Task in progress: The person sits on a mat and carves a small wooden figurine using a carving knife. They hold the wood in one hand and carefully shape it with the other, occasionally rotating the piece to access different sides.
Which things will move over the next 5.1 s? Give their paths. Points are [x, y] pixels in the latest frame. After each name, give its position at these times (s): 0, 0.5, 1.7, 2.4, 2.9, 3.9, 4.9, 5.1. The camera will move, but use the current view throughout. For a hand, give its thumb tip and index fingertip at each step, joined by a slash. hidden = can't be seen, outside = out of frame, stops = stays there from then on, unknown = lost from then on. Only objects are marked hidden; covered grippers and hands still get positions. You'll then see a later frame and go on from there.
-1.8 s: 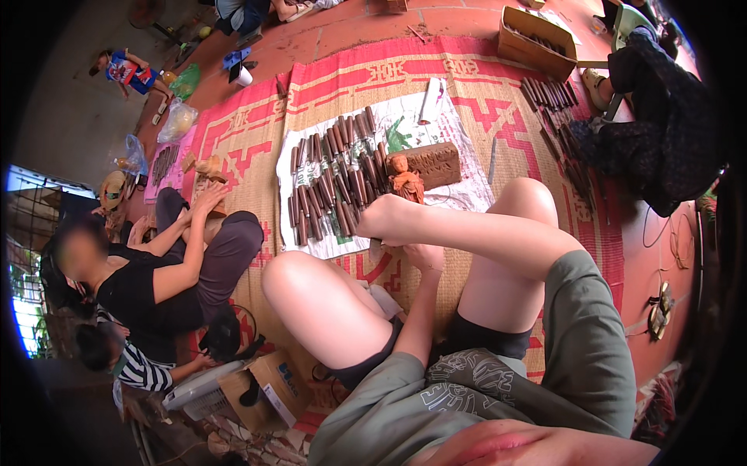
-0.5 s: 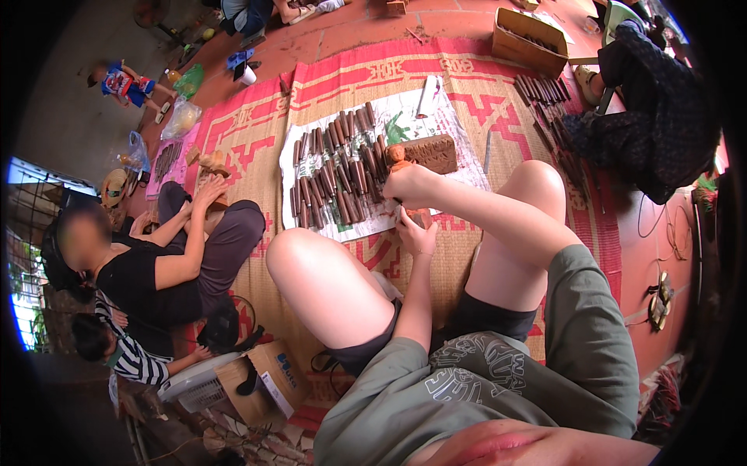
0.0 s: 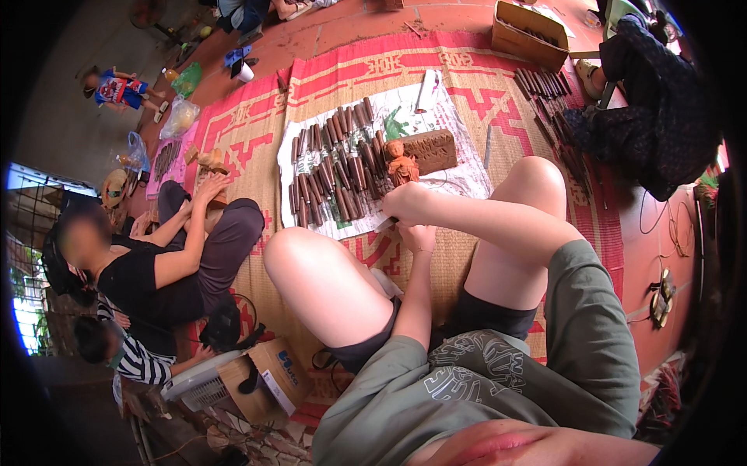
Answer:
flat dark steel carving knife: hidden [386, 210] [382, 203] [418, 162] [422, 142] [440, 199] [443, 207] [443, 201]
left hand: [432, 217]/[408, 208] [433, 219]/[402, 208] [434, 218]/[401, 205] [437, 216]/[406, 202] [438, 218]/[404, 201] [433, 211]/[408, 208] [431, 201]/[405, 201] [434, 200]/[406, 201]
right hand: [406, 219]/[402, 214] [408, 215]/[406, 209] [405, 205]/[399, 200] [404, 163]/[408, 167] [420, 132]/[422, 137] [424, 191]/[427, 189] [427, 199]/[432, 199] [427, 193]/[431, 194]

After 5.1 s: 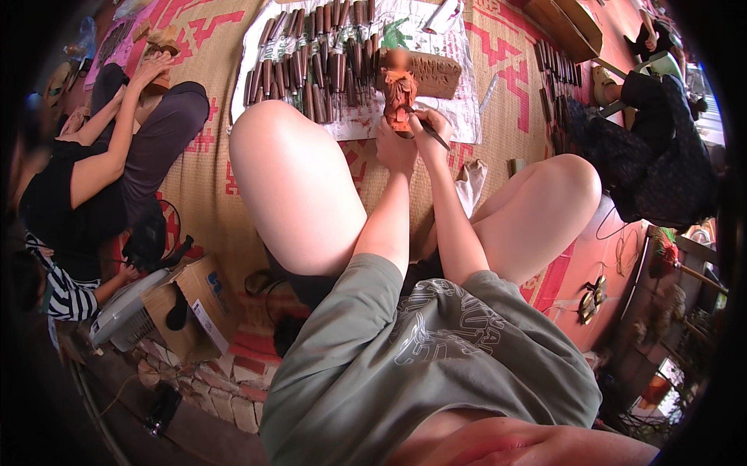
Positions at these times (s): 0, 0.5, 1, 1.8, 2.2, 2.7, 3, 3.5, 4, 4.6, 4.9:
reddish carved wooden figurine: [399, 93] [394, 94] [397, 92] [397, 94] [397, 94] [397, 93] [393, 94] [381, 99] [366, 91] [392, 97] [404, 98]
flat dark steel carving knife: [430, 130] [426, 134] [430, 130] [436, 136] [436, 136] [434, 138] [465, 114] [474, 119] [473, 128] [465, 126] [466, 125]
left hand: [415, 126]/[382, 117] [412, 129]/[380, 118] [412, 127]/[382, 117] [418, 129]/[381, 117] [419, 129]/[380, 117] [415, 129]/[380, 118] [413, 131]/[377, 118] [381, 126]/[352, 114] [386, 133]/[349, 110] [405, 144]/[378, 128] [417, 146]/[391, 129]
right hand: [414, 117]/[417, 119] [412, 124]/[414, 126] [411, 120]/[413, 121] [418, 124]/[420, 129] [420, 124]/[422, 131] [416, 125]/[418, 130] [443, 100]/[447, 106] [453, 104]/[456, 106] [447, 109]/[453, 111] [445, 108]/[451, 113] [452, 108]/[454, 112]

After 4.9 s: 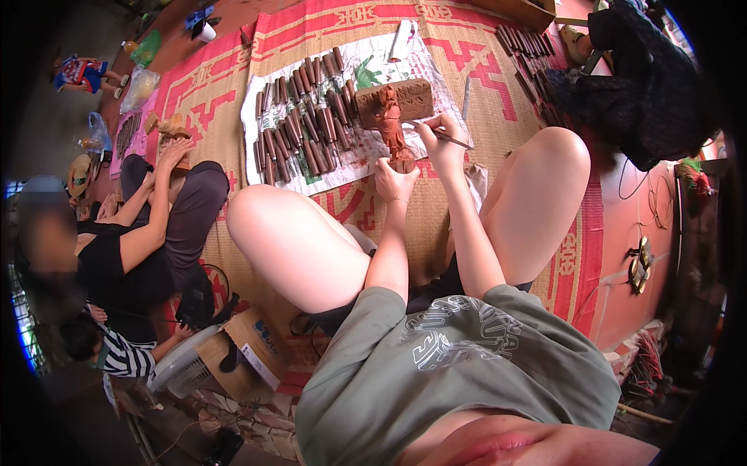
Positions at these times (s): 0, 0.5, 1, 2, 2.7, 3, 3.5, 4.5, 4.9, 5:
flat dark steel carving knife: [441, 135] [426, 140] [430, 149] [437, 157] [419, 168] [425, 153] [427, 150] [427, 160] [427, 152] [428, 151]
left hand: [416, 168]/[389, 160] [415, 155]/[386, 148] [417, 158]/[390, 153] [419, 157]/[390, 151] [407, 155]/[392, 153] stops
right hand: [424, 124]/[427, 127] [411, 131]/[415, 134] [415, 137]/[418, 142] [415, 142]/[417, 147] [405, 153]/[407, 157] [410, 136]/[410, 139] [405, 130]/[406, 130] [401, 140]/[403, 142] [403, 130]/[404, 129] [405, 129]/[407, 129]

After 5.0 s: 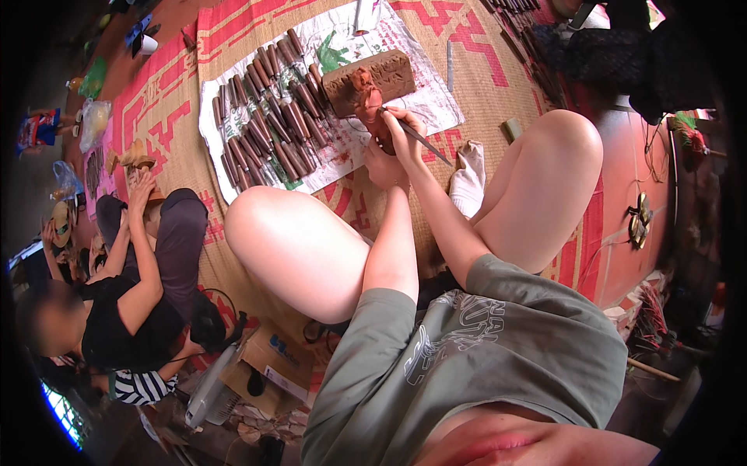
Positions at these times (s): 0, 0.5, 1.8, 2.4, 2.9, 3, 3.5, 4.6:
flat dark steel carving knife: [416, 135] [422, 148] [415, 143] [423, 146] [411, 140] [412, 140] [405, 147] [409, 157]
right hand: [387, 114]/[388, 113] [389, 126]/[390, 128] [385, 119]/[387, 119] [388, 124]/[391, 125] [383, 118]/[388, 119] [385, 117]/[389, 119] [378, 132]/[384, 135] [378, 133]/[383, 133]

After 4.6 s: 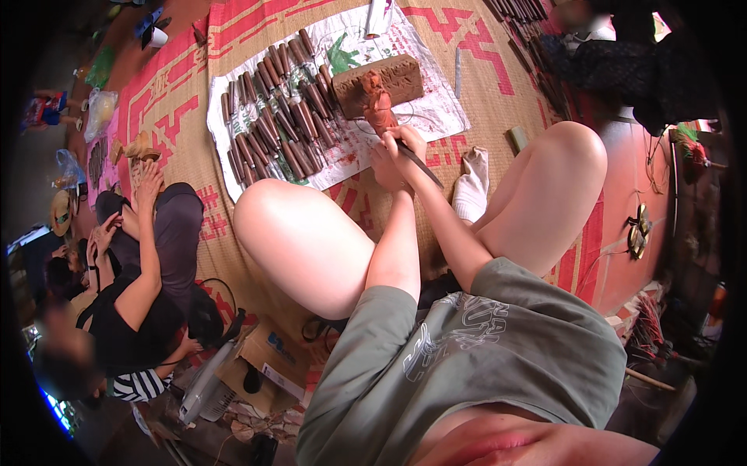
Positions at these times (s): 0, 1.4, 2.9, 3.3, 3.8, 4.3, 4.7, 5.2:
flat dark steel carving knife: [416, 160] [415, 157] [434, 149] [430, 155] [429, 153] [430, 151] [436, 153] [440, 144]
right hand: [386, 135]/[391, 135] [393, 126]/[398, 127] [406, 133]/[407, 130] [408, 134]/[408, 132] [408, 131]/[408, 132] [405, 132]/[406, 134] [408, 133]/[412, 136] [406, 125]/[414, 127]

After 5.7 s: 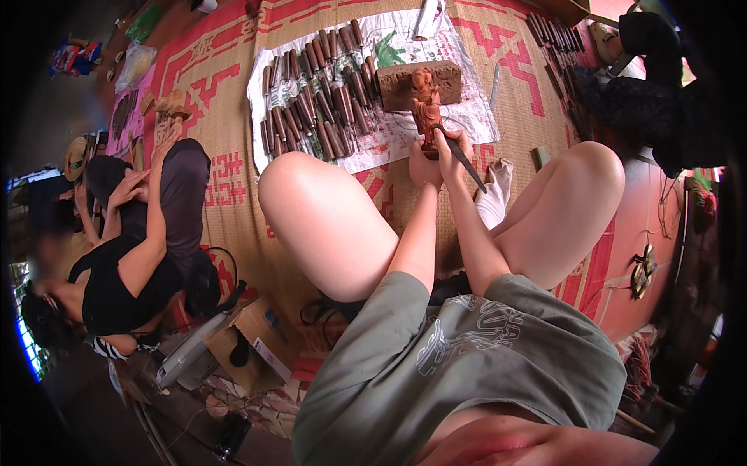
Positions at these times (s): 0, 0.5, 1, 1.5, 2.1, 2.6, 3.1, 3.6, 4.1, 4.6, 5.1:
left hand: [441, 146]/[425, 143] [443, 147]/[425, 143] [441, 149]/[423, 145] [442, 148]/[424, 144] [433, 148]/[422, 147] [429, 145]/[428, 146] [426, 143]/[432, 144] [440, 146]/[426, 144] stops

